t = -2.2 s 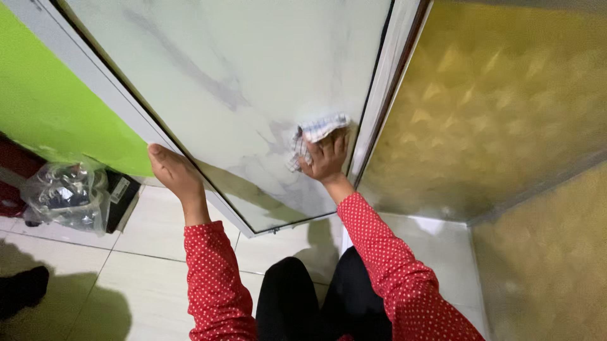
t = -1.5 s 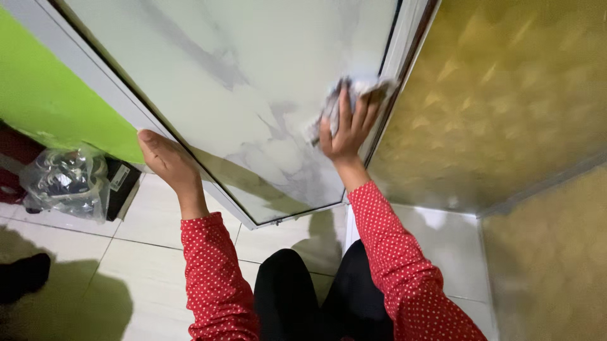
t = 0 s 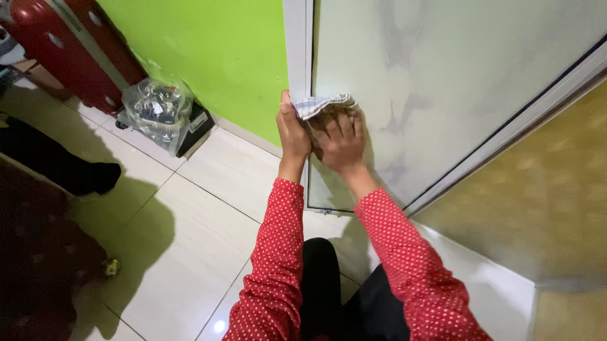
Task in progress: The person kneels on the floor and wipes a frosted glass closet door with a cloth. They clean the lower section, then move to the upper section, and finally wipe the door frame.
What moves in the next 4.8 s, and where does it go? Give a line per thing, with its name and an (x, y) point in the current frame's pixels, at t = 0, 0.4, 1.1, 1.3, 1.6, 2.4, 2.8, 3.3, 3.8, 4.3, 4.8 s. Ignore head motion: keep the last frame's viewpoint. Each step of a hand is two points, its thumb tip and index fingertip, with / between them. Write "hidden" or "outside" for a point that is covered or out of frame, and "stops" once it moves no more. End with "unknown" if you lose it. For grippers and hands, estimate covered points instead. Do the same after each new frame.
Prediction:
white checkered cloth: (325, 108) (307, 14) (314, 9) outside (311, 32) outside (326, 82) (331, 105) (362, 101) (385, 109) (439, 119)
marble-patterned glass door with white frame: (417, 66) (433, 61) (420, 53) (425, 52) (436, 37) (440, 44) (424, 62) (424, 70) (412, 73) (396, 72) (391, 82)
left hand: (282, 106)/(304, 95) (282, 106)/(305, 101) (287, 106)/(304, 98) (287, 106)/(305, 101) (287, 107)/(303, 108) (287, 108)/(305, 106) (282, 104)/(304, 100) (284, 108)/(299, 104) (296, 107)/(296, 102) (301, 113)/(282, 104) (322, 124)/(280, 105)
right hand: (311, 125)/(309, 108) (307, 17)/outside (286, 50)/outside (290, 38)/outside (281, 67)/(286, 23) (318, 34)/outside (302, 109)/(309, 79) (313, 127)/(317, 102) (336, 124)/(348, 96) (357, 131)/(372, 104) (403, 138)/(430, 114)

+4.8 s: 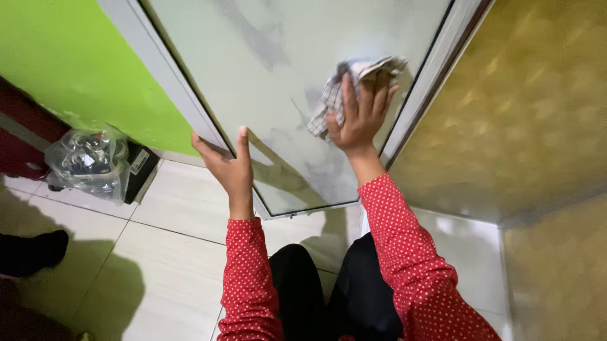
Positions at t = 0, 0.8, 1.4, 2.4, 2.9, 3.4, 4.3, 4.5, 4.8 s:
white checkered cloth: (354, 85) (400, 125) (404, 141) (363, 180) (354, 184) (336, 181) (326, 202) (321, 198) (330, 193)
marble-patterned glass door with white frame: (294, 66) (323, 87) (343, 81) (349, 92) (352, 105) (360, 117) (364, 156) (368, 164) (361, 173)
left hand: (244, 130)/(196, 126) (276, 151)/(226, 144) (308, 156)/(281, 153) (313, 170)/(288, 166) (312, 170)/(285, 167) (311, 173)/(283, 168) (313, 174)/(284, 167) (314, 170)/(282, 161) (311, 169)/(282, 156)
right hand: (330, 115)/(344, 84) (378, 135)/(403, 111) (382, 148)/(406, 130) (347, 183)/(369, 170) (334, 193)/(345, 179) (322, 195)/(327, 182) (331, 216)/(326, 205) (324, 212)/(323, 201) (339, 205)/(331, 190)

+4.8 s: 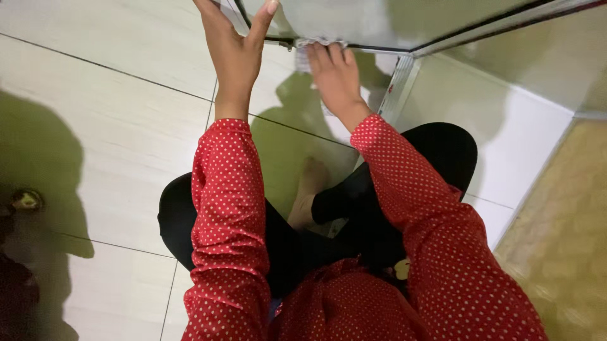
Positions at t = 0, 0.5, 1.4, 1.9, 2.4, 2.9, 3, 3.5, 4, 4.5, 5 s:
white checkered cloth: (313, 51) (362, 62) (384, 75) (340, 69) (288, 71) (311, 67) (349, 67) (317, 99) (192, 37) (224, 6) outside
marble-patterned glass door with white frame: (365, 17) (364, 18) (353, 15) (352, 23) (355, 22) (355, 22) (359, 22) outside outside outside outside
left hand: (274, 4)/outside (271, 25)/outside (245, 54)/(203, 8) (250, 53)/(204, 15) (244, 62)/(205, 19) (247, 65)/(211, 19) (249, 66)/(214, 21) (244, 60)/(224, 14) (177, 51)/(201, 24) (187, 31)/(222, 2) (186, 27)/(221, 4)
right hand: (325, 71)/(314, 45) (360, 78)/(368, 48) (376, 85)/(388, 56) (344, 92)/(345, 54) (293, 86)/(288, 54) (332, 84)/(313, 65) (362, 79)/(348, 63) (340, 72)/(329, 27) (216, 55)/(178, 39) (234, 21)/outside outside

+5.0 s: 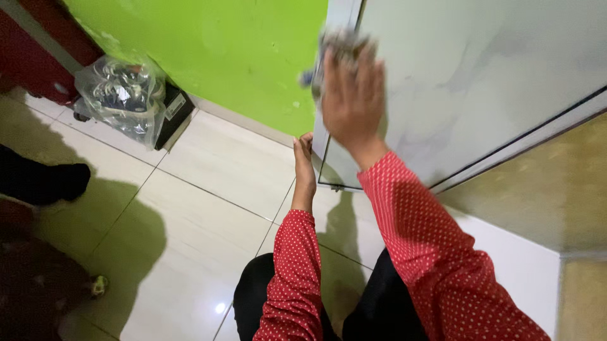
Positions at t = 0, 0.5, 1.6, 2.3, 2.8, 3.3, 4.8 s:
white checkered cloth: (337, 55) (559, 72) (535, 40) outside (515, 88) outside hidden
marble-patterned glass door with white frame: (446, 62) (435, 56) outside outside outside hidden hidden
left hand: (294, 138)/(315, 130) (312, 141)/(300, 132) (350, 4)/(319, 3) (334, 84)/(311, 82) outside (497, 105)/(464, 100) outside
right hand: (334, 88)/(334, 56) (506, 89)/(555, 64) (506, 68)/(543, 33) (502, 8)/outside (509, 105)/(528, 64) outside unknown

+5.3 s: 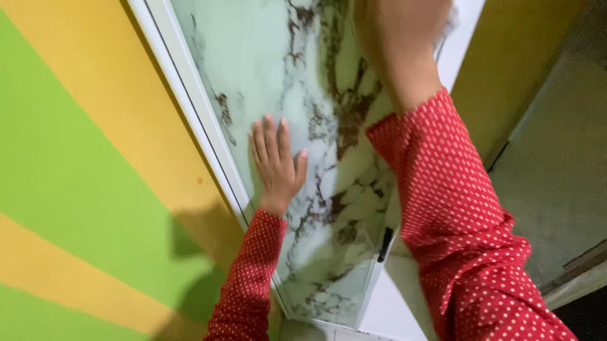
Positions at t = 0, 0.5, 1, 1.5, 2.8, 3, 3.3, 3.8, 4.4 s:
white checkered cloth: (354, 162) (296, 167) (251, 170) (279, 190) outside outside outside hidden hidden
marble-patterned glass door with white frame: (318, 123) (310, 110) (386, 71) stops
left hand: (307, 152)/(289, 126) (301, 146)/(283, 121) (227, 189)/(209, 164) (218, 187)/(202, 162) outside outside outside outside unknown

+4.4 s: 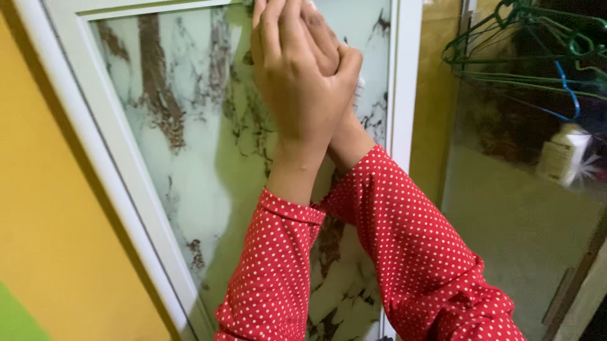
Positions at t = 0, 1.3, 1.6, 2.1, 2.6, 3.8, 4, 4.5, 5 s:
left hand: (337, 41)/outside (441, 155)/(429, 114) (436, 202)/(428, 167) (382, 264)/(368, 227) (256, 292)/(211, 258) outside outside outside outside

